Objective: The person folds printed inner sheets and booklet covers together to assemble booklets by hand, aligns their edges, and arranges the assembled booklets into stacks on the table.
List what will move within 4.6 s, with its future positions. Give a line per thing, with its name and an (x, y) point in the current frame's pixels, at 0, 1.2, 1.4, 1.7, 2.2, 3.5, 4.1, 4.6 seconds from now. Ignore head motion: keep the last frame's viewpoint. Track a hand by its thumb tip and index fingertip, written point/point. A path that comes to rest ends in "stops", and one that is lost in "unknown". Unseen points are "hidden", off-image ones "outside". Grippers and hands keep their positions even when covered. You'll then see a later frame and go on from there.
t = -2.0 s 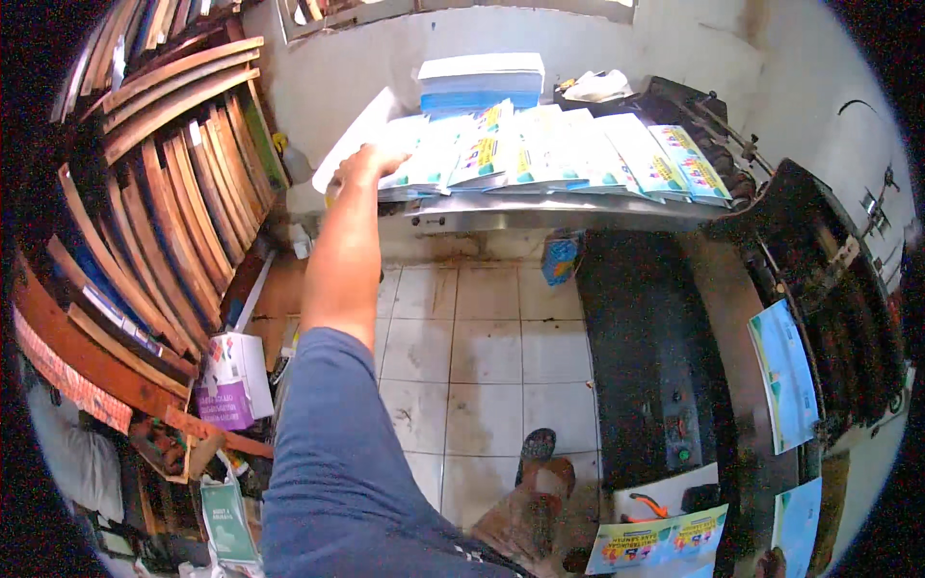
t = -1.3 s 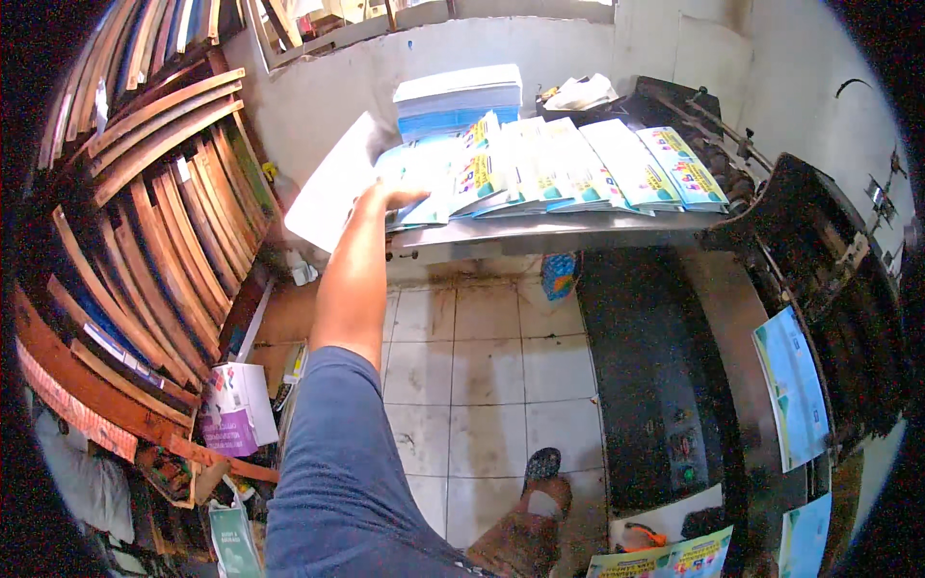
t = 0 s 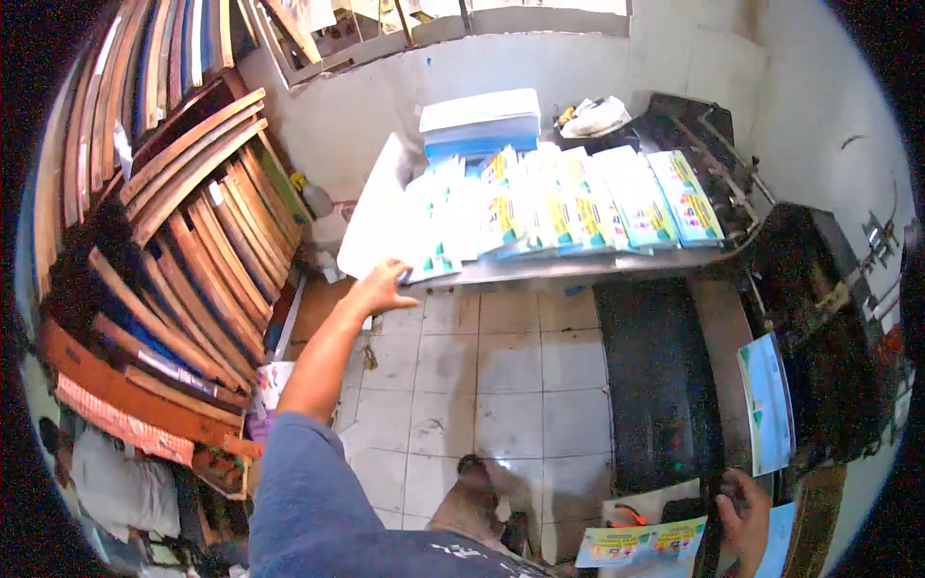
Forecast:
bunch of blue folded booklets: (376, 214) (371, 192) (337, 141) (452, 155) (464, 195) (464, 175) (497, 177) (470, 169)
left hand: (414, 297)/(410, 271) (349, 204)/(348, 212) (316, 160)/(321, 170) (413, 178)/(412, 185) (403, 232)/(394, 220) (367, 185)/(369, 193) (392, 220)/(377, 225) (442, 170)/(453, 174)
right hand: (722, 505)/(732, 475) (448, 242)/(469, 224) (440, 229)/(459, 204) (467, 163)/(470, 161) (477, 198)/(476, 194) (470, 171)/(467, 166) (505, 170)/(503, 161) (489, 172)/(490, 166)

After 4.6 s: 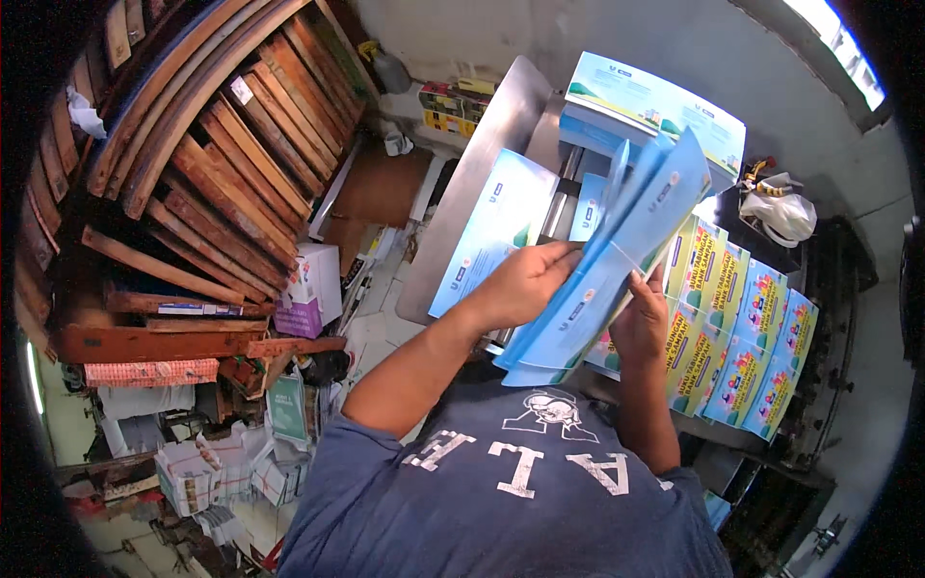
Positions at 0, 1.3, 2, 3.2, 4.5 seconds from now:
bunch of blue folded booklets: (614, 257) (682, 281) (709, 300) (749, 380) (702, 378)
left hand: (578, 265)/(590, 260) (590, 247)/(578, 237) (693, 284)/(695, 277) outside (698, 406)/(703, 374)
right hand: (635, 276)/(639, 241) (706, 304)/(713, 273) (722, 333)/(727, 300) (749, 413)/(758, 384) (709, 402)/(706, 358)

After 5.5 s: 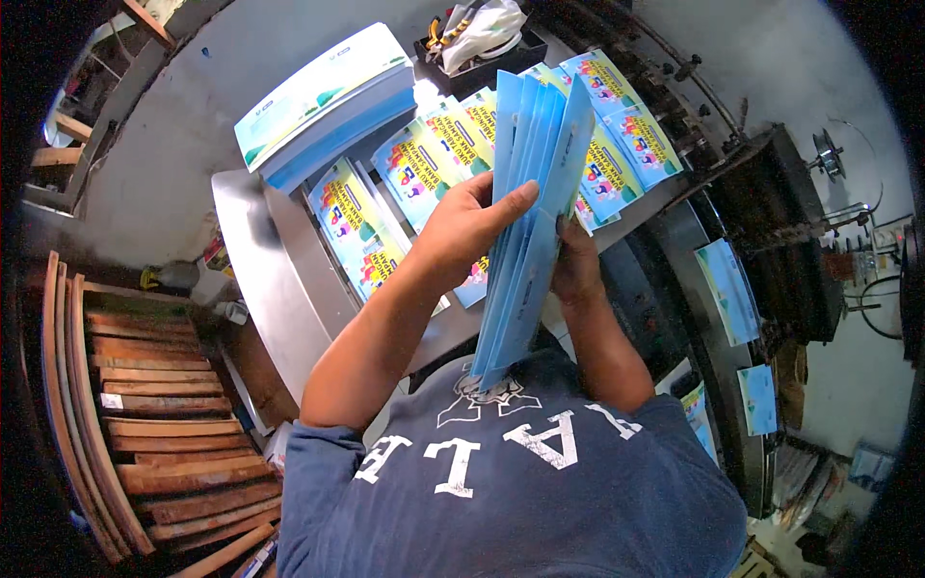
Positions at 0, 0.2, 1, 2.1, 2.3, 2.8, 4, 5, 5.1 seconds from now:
bunch of blue folded booklets: (528, 224) (532, 227) (471, 199) (338, 430) (365, 522) outside outside (655, 512) (657, 511)
left hand: (532, 185)/(534, 186) (531, 194)/(536, 193) (463, 208)/(460, 185) (338, 456)/(312, 451) (373, 562)/(342, 553) outside (559, 577)/outside (655, 491)/(663, 488) (656, 488)/(664, 487)
right hand: (566, 213)/(540, 189) (569, 218)/(538, 196) (508, 203)/(495, 193) (297, 422)/(281, 412) (332, 518)/(316, 511) outside (543, 576)/(548, 571) (643, 500)/(644, 496) (644, 498)/(645, 494)

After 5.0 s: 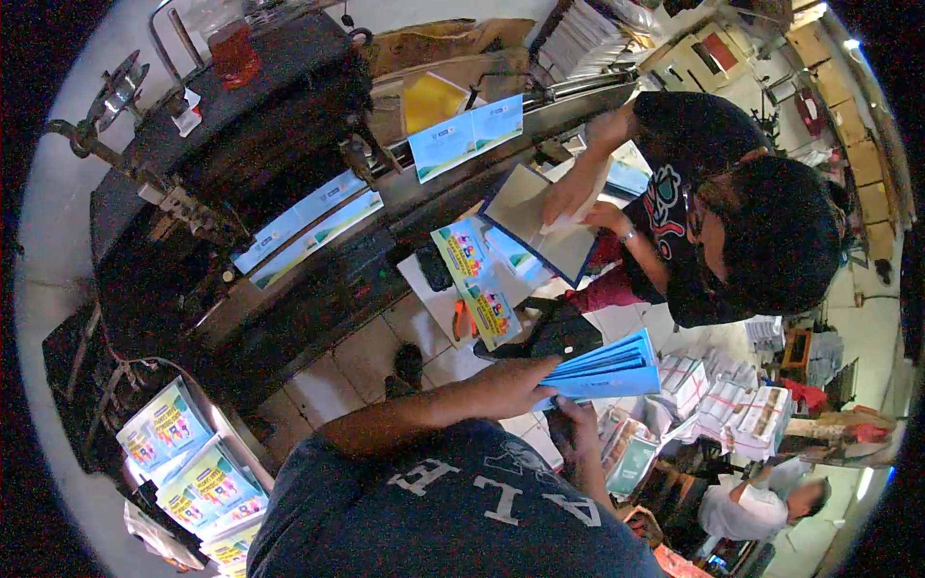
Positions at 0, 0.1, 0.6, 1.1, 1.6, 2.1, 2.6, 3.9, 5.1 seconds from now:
bunch of blue folded booklets: (585, 376) (585, 371) (578, 371) (445, 404) (414, 507) (385, 532) (388, 541) (413, 522) (411, 534)
left hand: (552, 394)/(555, 364) (548, 390)/(553, 363) (546, 396)/(547, 370) (457, 434)/(438, 418) (373, 571)/(378, 459) (337, 570)/(338, 496) (356, 556)/(380, 511) (384, 526)/(360, 479) (383, 543)/(389, 489)
right hand: (562, 399)/(562, 376) (559, 398)/(560, 373) (553, 398)/(554, 374) (489, 422)/(472, 392) (461, 509)/(423, 492) (433, 549)/(410, 532) (445, 535)/(412, 487) (459, 546)/(415, 509) (465, 567)/(421, 520)

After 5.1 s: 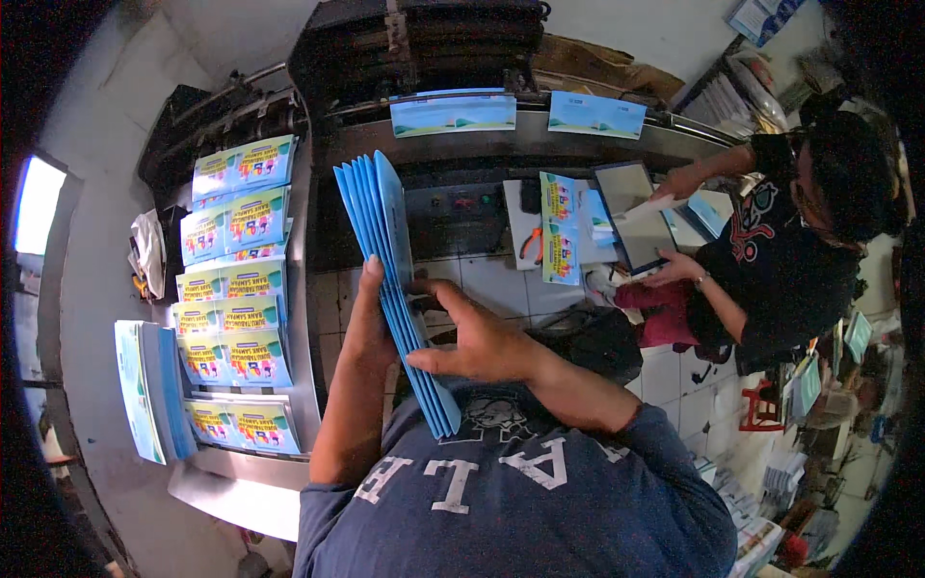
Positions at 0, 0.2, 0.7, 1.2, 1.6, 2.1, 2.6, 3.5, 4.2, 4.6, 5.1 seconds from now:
bunch of blue folded booklets: (395, 289) (398, 288) (399, 292) (400, 289) (394, 280) (432, 314) (508, 384) (538, 358) (551, 392) (560, 394) (635, 322)
left hand: (370, 258)/(407, 255) (373, 257)/(413, 255) (372, 259)/(416, 256) (391, 270)/(403, 240) (392, 282)/(405, 235) (404, 323)/(449, 294) (513, 413)/(531, 351) (504, 426)/(525, 316) (511, 437)/(544, 369) (551, 415)/(560, 389) (468, 290)/(537, 263)
right hand: (413, 363)/(413, 288) (417, 364)/(416, 286) (416, 372)/(417, 285) (425, 380)/(421, 291) (417, 387)/(415, 286) (510, 282)/(543, 178) (566, 358)/(572, 323) (562, 365)/(590, 294) (581, 429)/(590, 328) (592, 402)/(602, 360) (691, 357)/(698, 349)

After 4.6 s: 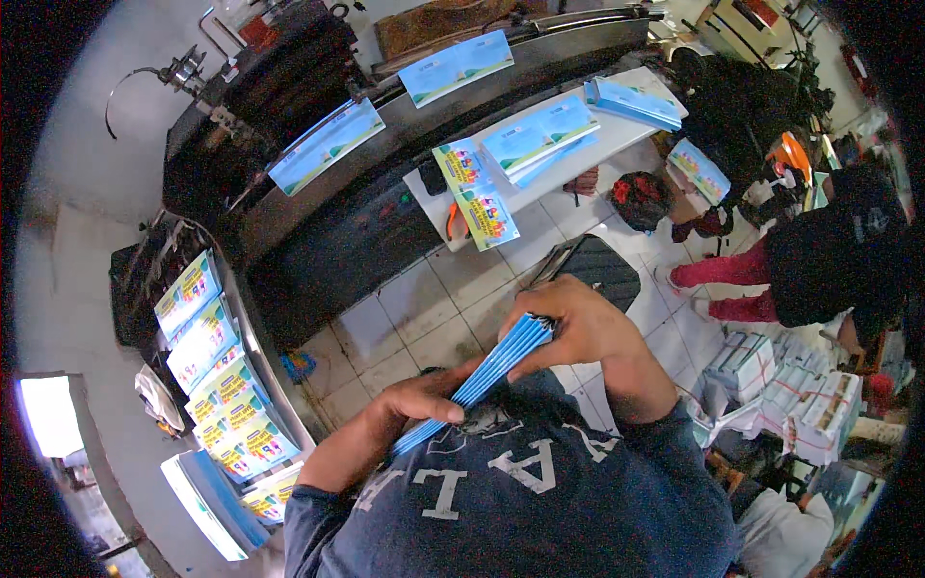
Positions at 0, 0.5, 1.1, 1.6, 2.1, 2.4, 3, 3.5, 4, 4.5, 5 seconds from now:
bunch of blue folded booklets: (480, 383) (540, 268) (467, 238) (472, 281) (492, 264) (474, 239) (436, 243) (430, 268) (388, 264) (383, 260) (319, 341)
left hand: (458, 416)/(505, 366) (331, 332)/(415, 258) (410, 316)/(459, 218) (471, 308)/(482, 268) (508, 275)/(514, 247) (488, 262)/(512, 208) (447, 285)/(476, 198) (367, 282)/(462, 195) (302, 289)/(384, 188) (295, 281)/(375, 179) (259, 386)/(297, 287)
right hand: (518, 379)/(505, 333) (640, 270)/(649, 255) (562, 303)/(528, 300) (547, 338)/(564, 284) (509, 361)/(541, 269) (490, 346)/(536, 260) (496, 352)/(520, 264) (504, 349)/(522, 350) (487, 379)/(521, 381) (486, 376)/(503, 335) (461, 392)/(427, 335)

